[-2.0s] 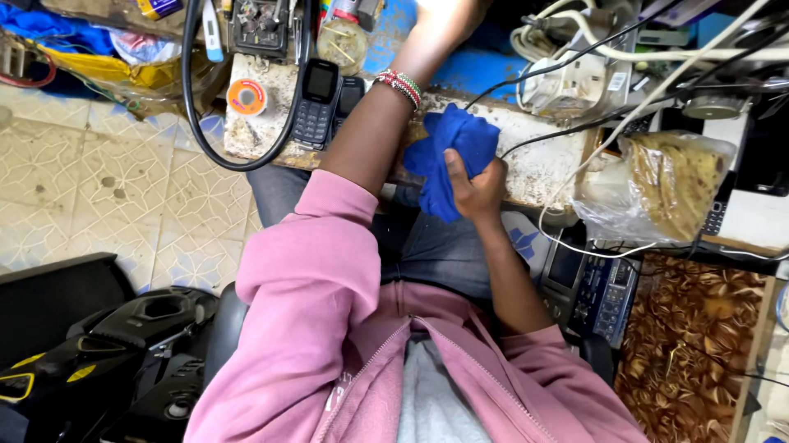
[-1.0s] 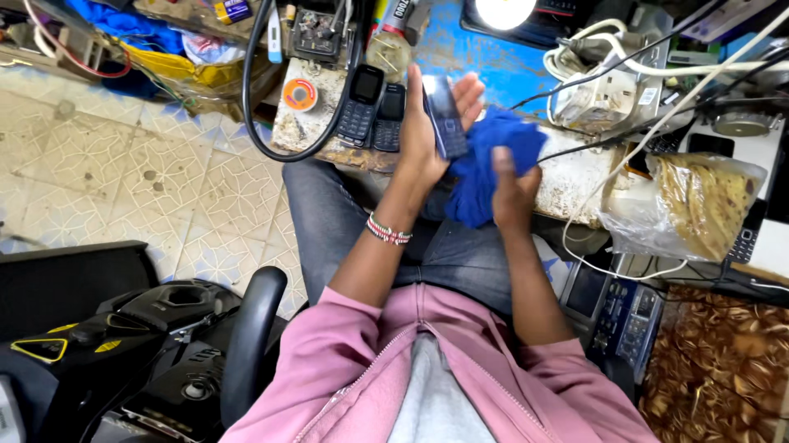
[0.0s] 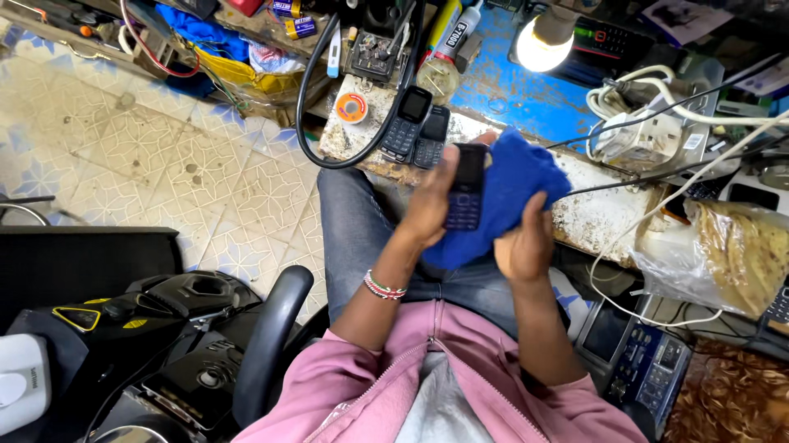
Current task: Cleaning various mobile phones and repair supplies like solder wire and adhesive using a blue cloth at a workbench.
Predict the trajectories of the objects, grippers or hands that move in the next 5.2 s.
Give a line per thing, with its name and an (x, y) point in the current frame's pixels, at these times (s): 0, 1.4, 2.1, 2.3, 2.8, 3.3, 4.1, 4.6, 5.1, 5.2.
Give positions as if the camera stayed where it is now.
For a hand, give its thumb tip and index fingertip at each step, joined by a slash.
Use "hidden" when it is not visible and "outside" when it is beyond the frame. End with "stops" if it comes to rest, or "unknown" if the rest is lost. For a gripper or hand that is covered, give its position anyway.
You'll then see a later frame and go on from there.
blue cloth: (508, 191) (520, 189) (521, 186) (490, 186) (460, 200) (459, 199) (508, 200) (509, 200) (522, 207) (535, 197)
blue keypad phone: (465, 188) (463, 99) (436, 125) (439, 136) stops
black and red keypad phone: hidden hidden hidden hidden hidden hidden hidden hidden (490, 144) (484, 163)
left hand: (439, 146)/(483, 132) (462, 130)/(473, 84) (459, 186)/(443, 141) (435, 196)/(408, 159) (433, 193)/(418, 170) (431, 192)/(411, 164) (565, 95)/(561, 56) (554, 48)/(531, 30) (499, 117)/(490, 118) (509, 143)/(485, 123)
right hand: (534, 194)/(521, 169) (530, 175)/(532, 175) (527, 175)/(528, 180) (493, 167)/(499, 165) (448, 190)/(449, 152) (450, 192)/(451, 151) (525, 183)/(530, 173) (526, 184)/(525, 167) (544, 183)/(541, 175) (565, 186)/(555, 169)

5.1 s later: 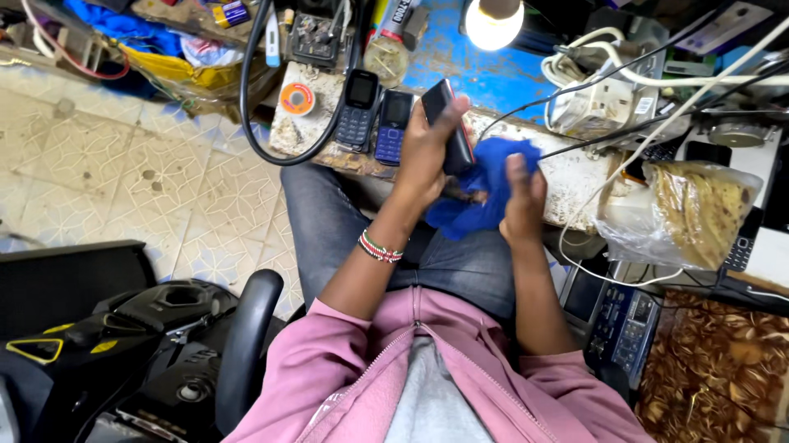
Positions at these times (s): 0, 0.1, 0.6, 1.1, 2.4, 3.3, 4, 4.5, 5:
blue cloth: (488, 187) (499, 176) (442, 171) (426, 207) (480, 166) (482, 169) (486, 180) (494, 106) (418, 177)
black and red keypad phone: (449, 126) (443, 147) (424, 231) (384, 152) (401, 92) hidden (387, 115) stops
black smartphone: hidden hidden hidden hidden hidden hidden (487, 80) (440, 158) (448, 112)
left hand: (452, 97)/(446, 97) (466, 123)/(441, 104) (405, 134)/(473, 119) (368, 123)/(394, 112) (421, 113)/(397, 77) outside (468, 126)/(462, 117) (449, 196)/(441, 149) (399, 199)/(410, 161)
right hand: (508, 161)/(505, 153) (528, 163)/(517, 146) (430, 177)/(447, 114) (429, 215)/(426, 202) (489, 143)/(491, 141) (492, 153)/(491, 153) (499, 148)/(507, 143) (478, 133)/(517, 94) (407, 210)/(404, 166)

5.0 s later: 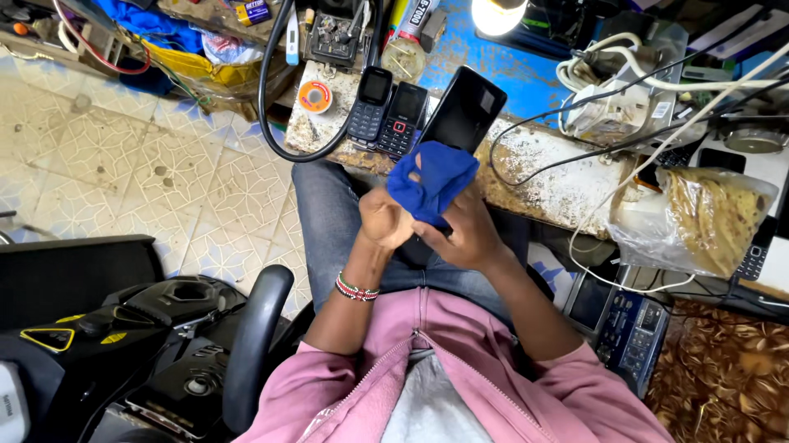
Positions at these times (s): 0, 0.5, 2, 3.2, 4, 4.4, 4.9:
blue cloth: (432, 180) (413, 175) (488, 149) (444, 178) (475, 247) (470, 223) (472, 206)
black smartphone: (461, 117) (453, 128) (450, 190) (404, 163) (468, 150) (466, 124) (443, 113)
left hand: (410, 202)/(422, 165) (361, 148)/(423, 142) (457, 196)/(462, 171) (401, 150)/(439, 152) (451, 221)/(473, 214) (440, 203)/(462, 186) (436, 197)/(449, 181)
right hand: (419, 212)/(417, 169) (390, 218)/(390, 179) (465, 159)/(467, 124) (440, 196)/(456, 151) (509, 198)/(487, 208) (474, 172)/(494, 168) (468, 169)/(471, 153)

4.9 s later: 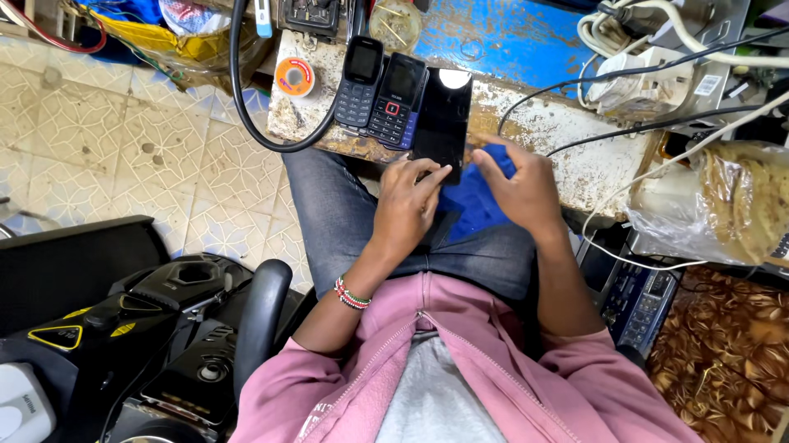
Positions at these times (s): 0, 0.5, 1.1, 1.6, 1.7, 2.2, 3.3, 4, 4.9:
blue cloth: (478, 197) (494, 198) (499, 195) (502, 195) (506, 201) (498, 155) (493, 168) (469, 155) (506, 172)
black smartphone: (441, 123) (434, 146) stops
blue gradient smartphone with cracked screen: hidden hidden hidden (484, 118) (443, 140) (459, 245) (421, 185) (442, 185) (437, 230)
left hand: (438, 185)/(451, 167) (512, 47)/(528, 25) (527, 19)/outside (457, 143)/(460, 134) (441, 165)/(439, 147) (474, 219)/(476, 176) (441, 183)/(407, 128) (444, 183)/(460, 157) (415, 160)/(453, 127)
right hand: (474, 155)/(477, 134) (515, 159)/(506, 147) (526, 158)/(512, 144) (526, 143)/(520, 141) (544, 140)/(534, 139) (527, 187)/(535, 137) (477, 222)/(510, 177) (451, 163)/(467, 109) (513, 194)/(518, 181)

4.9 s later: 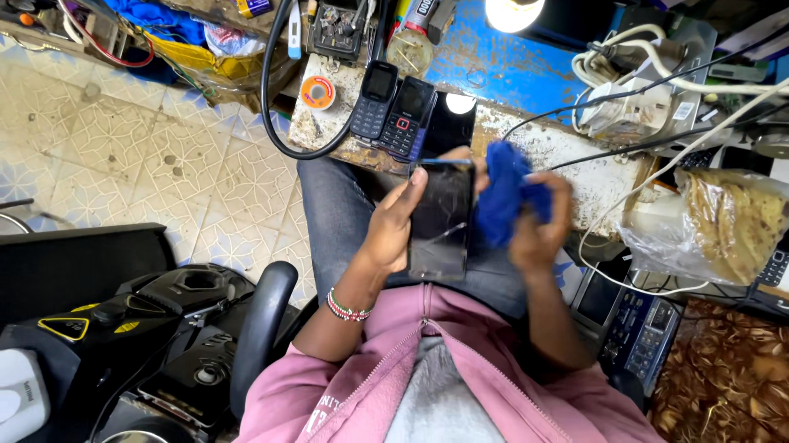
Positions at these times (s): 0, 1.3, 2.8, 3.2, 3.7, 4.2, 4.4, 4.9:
blue cloth: (505, 192) (502, 229) (526, 221) (475, 152) (442, 190) (529, 233) (460, 214) (420, 203)
blue gradient smartphone with cracked screen: (440, 219) (447, 146) stops
dark purple smartphone: hidden hidden (464, 133) (448, 196) (456, 131) (440, 168) (438, 160) (431, 140)
left hand: (423, 170)/(458, 145) (518, 88)/(515, 62) (434, 174)/(432, 155) (456, 210)/(454, 157) (435, 232)/(430, 164) (415, 177)/(424, 151) (447, 206)/(463, 167) (413, 159)/(463, 153)
right hand: (513, 212)/(517, 200) (529, 176)/(518, 170) (579, 180)/(545, 174) (469, 150)/(510, 88) (426, 238)/(423, 193) (470, 231)/(473, 198) (435, 242)/(470, 170) (396, 267)/(416, 196)

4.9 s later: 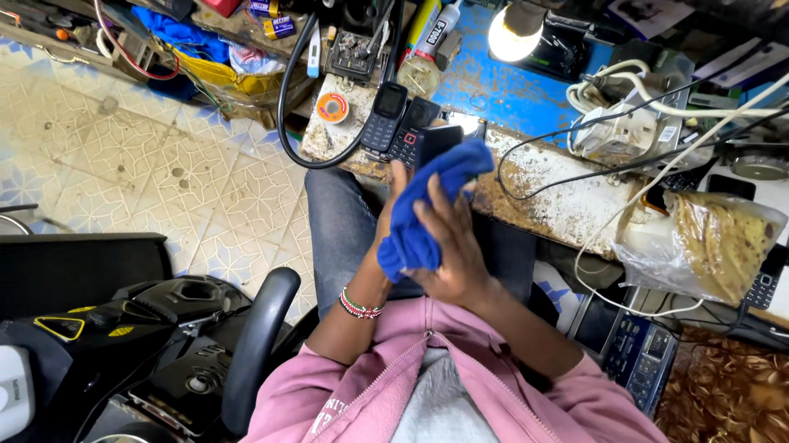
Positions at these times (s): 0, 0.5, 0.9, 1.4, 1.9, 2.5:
blue cloth: (425, 203) (506, 164) (504, 184) (423, 226) (449, 254) (489, 242)
dark purple smartphone: (436, 150) (444, 219) (444, 210) (400, 169) (426, 181) (494, 166)
left hand: (420, 167)/(465, 164) (449, 229)/(457, 188) (424, 191)/(446, 178) (377, 156)/(402, 123) (411, 158)/(422, 164) (449, 234)/(454, 223)
right hand: (400, 262)/(422, 195) (492, 151)/(518, 151) (513, 189)/(515, 172) (411, 250)/(420, 210) (441, 251)/(439, 220) (499, 216)/(506, 197)

